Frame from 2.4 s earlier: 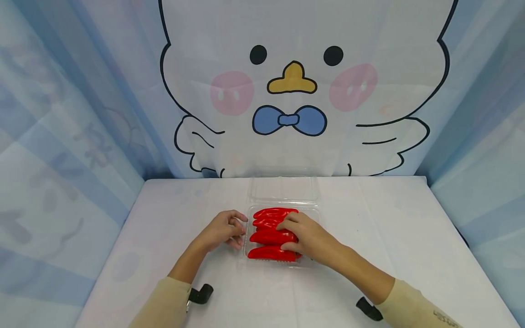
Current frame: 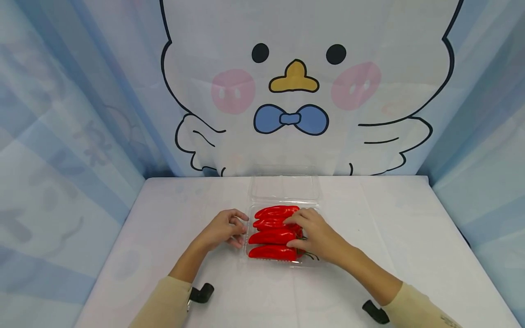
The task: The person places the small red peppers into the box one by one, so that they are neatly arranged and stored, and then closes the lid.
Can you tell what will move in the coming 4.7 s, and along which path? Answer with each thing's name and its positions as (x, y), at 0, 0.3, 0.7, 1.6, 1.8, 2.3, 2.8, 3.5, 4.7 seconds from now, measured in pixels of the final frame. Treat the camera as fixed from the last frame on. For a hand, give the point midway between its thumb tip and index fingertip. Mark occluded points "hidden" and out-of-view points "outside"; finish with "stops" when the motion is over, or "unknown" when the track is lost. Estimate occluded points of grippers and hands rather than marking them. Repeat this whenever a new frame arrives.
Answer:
right hand: (287, 234) (295, 226) (302, 214) (313, 183) (315, 176) (318, 173) (317, 176) (317, 176) (323, 160)

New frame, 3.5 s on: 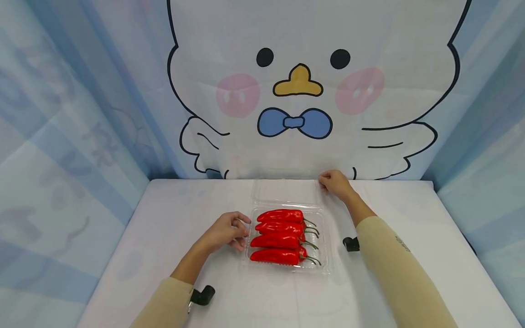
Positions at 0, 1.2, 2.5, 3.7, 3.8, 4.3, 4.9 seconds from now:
clear plastic clamshell box: (287, 233) (289, 229) (293, 217) stops
left hand: (252, 227) (255, 224) (257, 215) (252, 200) (250, 198) (251, 205) (253, 221)
right hand: (320, 179) (326, 163) (335, 168) (340, 201) (340, 203) (338, 216) (337, 223)

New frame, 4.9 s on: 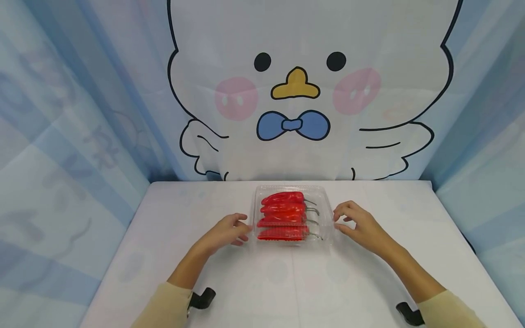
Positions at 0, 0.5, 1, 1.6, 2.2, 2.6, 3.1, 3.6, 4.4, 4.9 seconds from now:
left hand: (253, 222) (255, 232) (257, 238) stops
right hand: (336, 223) (335, 227) (336, 231) (334, 241) stops

